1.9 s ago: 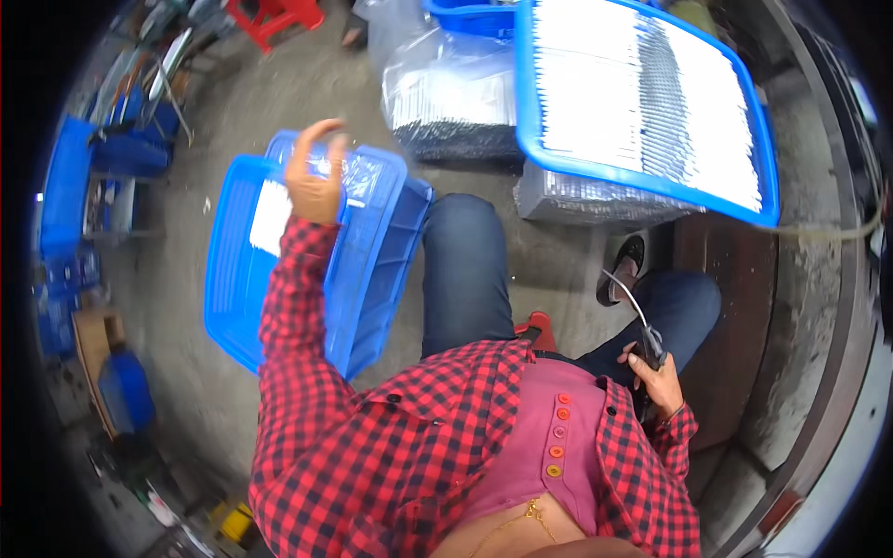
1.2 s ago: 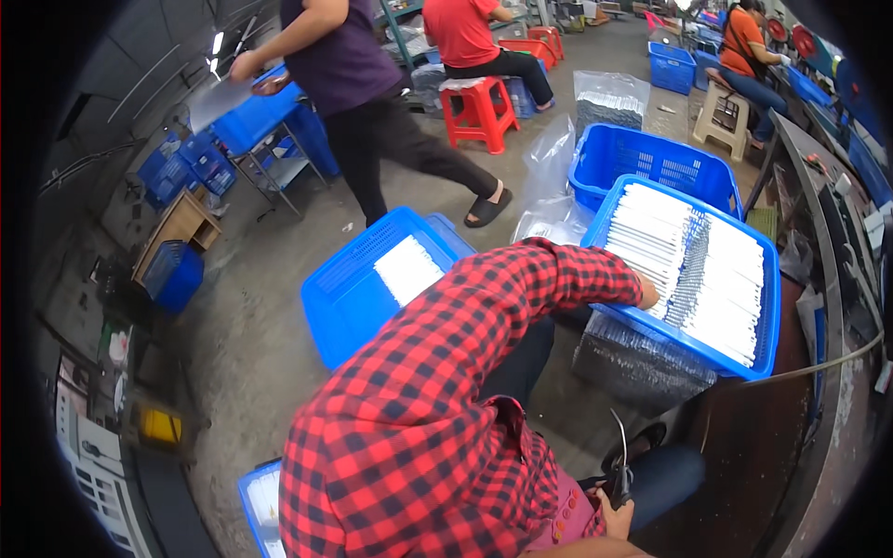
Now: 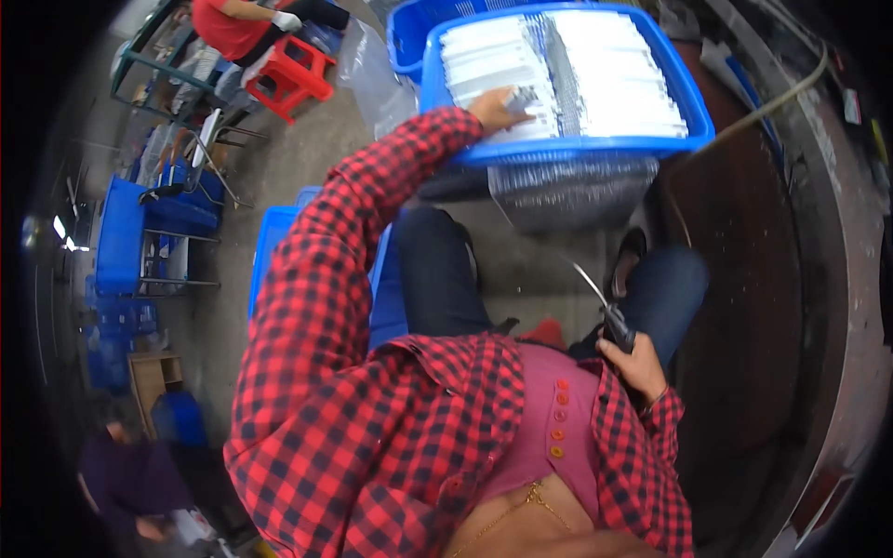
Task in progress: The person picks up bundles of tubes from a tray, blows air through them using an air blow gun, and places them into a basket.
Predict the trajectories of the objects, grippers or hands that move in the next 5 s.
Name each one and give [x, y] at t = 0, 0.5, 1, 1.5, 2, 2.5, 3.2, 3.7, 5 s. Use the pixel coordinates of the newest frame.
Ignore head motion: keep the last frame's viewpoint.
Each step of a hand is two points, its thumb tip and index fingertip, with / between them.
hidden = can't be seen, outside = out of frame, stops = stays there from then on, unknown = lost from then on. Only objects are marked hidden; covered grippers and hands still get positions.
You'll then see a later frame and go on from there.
black air blow gun with curved metal nozzle: [615, 322] [612, 327] [672, 289] [654, 238] [641, 323] [633, 345] [609, 352] [610, 347] [620, 329]
bundle of white tubes: [518, 102] [507, 87] [534, 114] [599, 295] [538, 274] [532, 279] [533, 292] [535, 296] [536, 281]
left hand: [533, 119]/[526, 110] [529, 100]/[521, 107] [549, 119]/[543, 105] [598, 319]/[604, 301] [551, 281]/[544, 274] [537, 286]/[536, 276] [536, 298]/[536, 290] [539, 301]/[536, 293] [540, 288]/[538, 280]
right hand: [602, 345]/[603, 339] [598, 347]/[599, 342] [646, 295]/[651, 283] [625, 229]/[639, 212] [620, 335]/[619, 322] [613, 360]/[616, 362] [600, 364]/[607, 366] [601, 360]/[608, 359] [610, 347]/[622, 354]

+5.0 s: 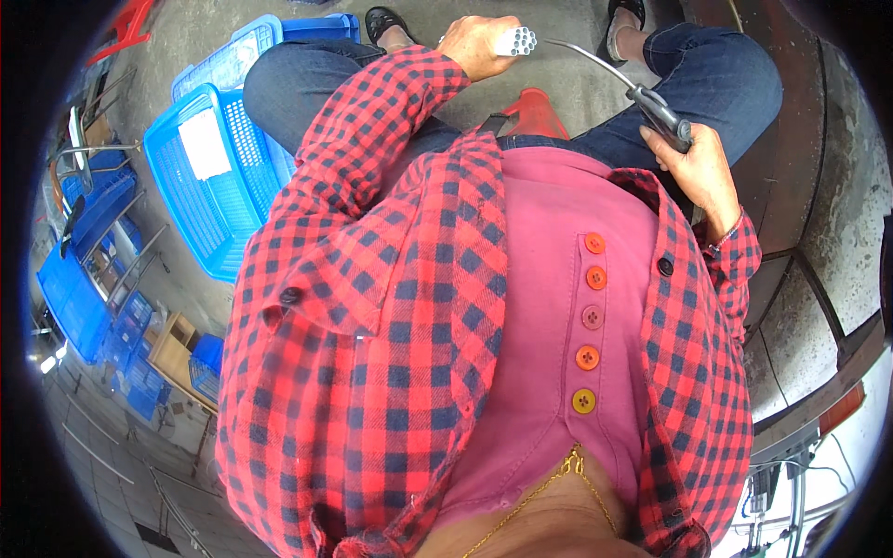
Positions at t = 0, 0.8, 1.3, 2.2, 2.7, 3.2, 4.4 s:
black air blow gun with curved metal nozzle: [656, 110] [652, 92] [648, 101] [652, 97] [655, 95] [678, 94] [733, 79]
bundle of white tubes: [513, 42] [517, 37] [513, 26] [507, 30] [509, 33] [512, 33] outside
left hand: [522, 50]/[515, 40] [524, 47]/[518, 37] [518, 33]/[513, 24] [513, 35]/[508, 26] [516, 41]/[512, 30] [514, 38]/[510, 29] outside
right hand: [647, 135]/[658, 143] [645, 121]/[655, 122] [643, 125]/[651, 125] [649, 123]/[663, 134] [650, 118]/[668, 135] [666, 119]/[678, 137] [699, 89]/[684, 81]

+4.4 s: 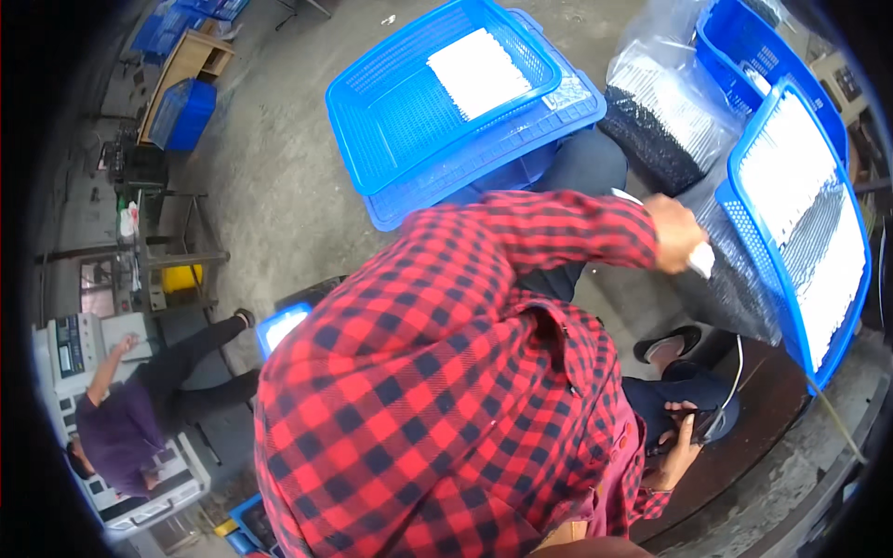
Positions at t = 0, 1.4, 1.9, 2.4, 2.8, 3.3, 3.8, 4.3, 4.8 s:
black air blow gun with curved metal nozzle: [710, 423] [716, 398] [704, 400] [694, 397] [694, 396] [693, 393] [691, 393] [692, 392] [684, 387]
bundle of white tubes: [674, 237] [476, 111] hidden hidden hidden hidden hidden hidden hidden
bundle of white tubes: hidden hidden hidden hidden hidden [755, 198] [763, 202] [783, 180] [862, 273]
left hand: [681, 260]/[687, 250] [450, 105]/[442, 107] [484, 69]/[470, 55] [743, 215]/[774, 193] [735, 199]/[746, 193] [747, 213]/[761, 208] [754, 219]/[757, 214] [795, 201]/[795, 198] [865, 302]/[862, 299]
right hand: [692, 414]/[687, 404] [693, 393]/[688, 389] [684, 397]/[680, 391] [678, 397]/[674, 388] [680, 400]/[674, 393] [679, 398]/[672, 393] [677, 397]/[670, 394] [674, 397]/[668, 396] [669, 395]/[668, 391]

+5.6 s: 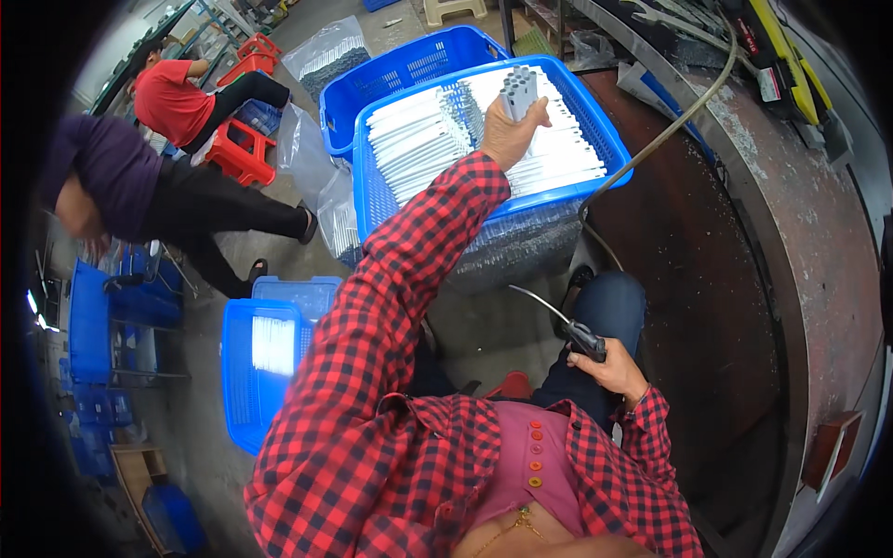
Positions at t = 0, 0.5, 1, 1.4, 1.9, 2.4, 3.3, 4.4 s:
black air blow gun with curved metal nozzle: [583, 338] [586, 335] [647, 269] [536, 262] [538, 297] [599, 351] [590, 358] [569, 369]
bundle of white tubes: [519, 98] [511, 101] [527, 328] [527, 358] [532, 374] [483, 308] [472, 324] [466, 337]
left hand: [547, 102]/[544, 101] [539, 101]/[537, 108] [549, 350]/[541, 344] [544, 387]/[545, 379] [549, 395]/[560, 385] [491, 318]/[492, 305] [478, 332]/[477, 321] [469, 343]/[469, 334]
right hand: [573, 356]/[575, 355] [575, 356]/[576, 354] [615, 284]/[613, 271] [522, 287]/[532, 267] [529, 318]/[536, 301] [587, 374]/[588, 365] [573, 374]/[581, 378] [565, 384]/[570, 379]

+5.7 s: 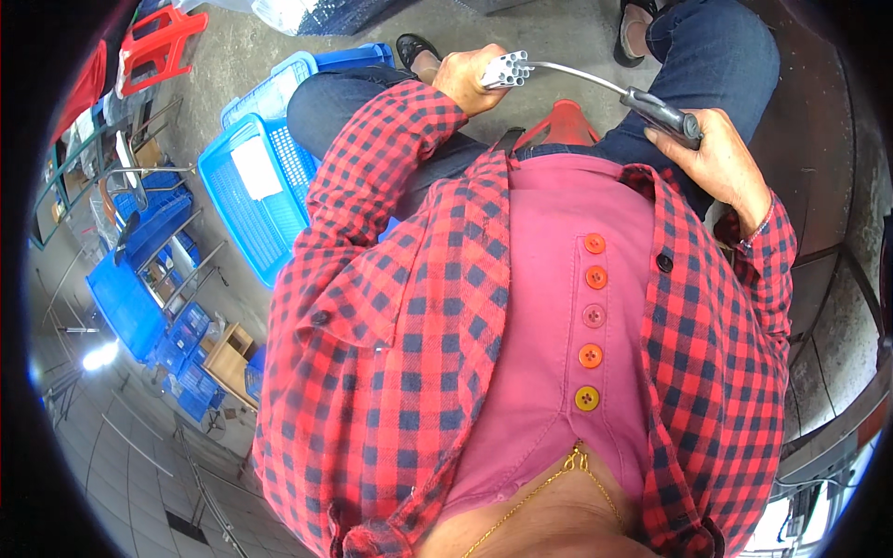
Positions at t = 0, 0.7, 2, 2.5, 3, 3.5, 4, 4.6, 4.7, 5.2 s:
black air blow gun with curved metal nozzle: [656, 113] [665, 129] [665, 117] [666, 115] [664, 117] [660, 123] [670, 130] [669, 121] [671, 120] [708, 115]
left hand: [508, 78]/[508, 67] [510, 79]/[506, 65] [517, 84]/[515, 66] [519, 85]/[517, 67] [519, 82]/[516, 67] [516, 79]/[514, 65] [518, 79]/[513, 66] [518, 83]/[513, 70] [519, 84]/[519, 66] [522, 85]/[538, 61]
right hand: [655, 137]/[665, 136] [661, 150]/[670, 150] [665, 140]/[679, 144] [664, 138]/[678, 142] [660, 140]/[673, 144] [656, 146]/[669, 153] [665, 149]/[685, 163] [664, 142]/[689, 160] [665, 141]/[689, 157] [686, 131]/[688, 135]

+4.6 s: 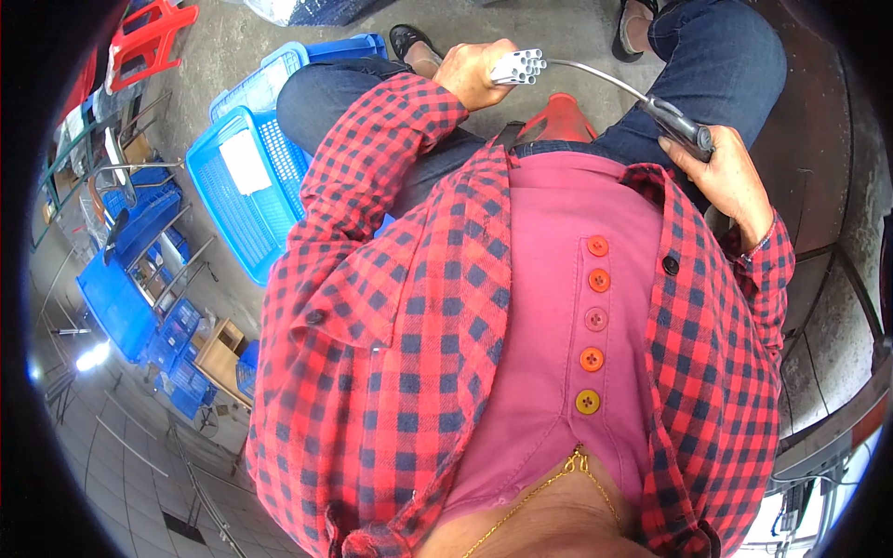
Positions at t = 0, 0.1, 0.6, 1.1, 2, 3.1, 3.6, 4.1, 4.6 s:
black air blow gun with curved metal nozzle: [673, 121] [674, 121] [713, 118] [694, 85] [676, 71] [671, 67] [679, 76] [663, 83] [672, 94]
bundle of white tubes: [515, 68] [517, 68] [517, 57] [243, 157] [266, 152] hidden hidden hidden hidden
left hand: [517, 77]/[512, 63] [518, 77]/[519, 59] [521, 79]/[538, 55] [253, 148]/[241, 149] [272, 121]/[247, 141] [249, 176]/[261, 174] [269, 165]/[271, 173] [223, 165]/[219, 171] unknown
right hand: [667, 143]/[691, 161] [667, 141]/[691, 158] [689, 132]/[690, 136] [672, 105]/[670, 100] [653, 102]/[658, 102] [647, 98]/[648, 93] [657, 99]/[656, 94] [650, 112]/[653, 107] [661, 125]/[659, 117]

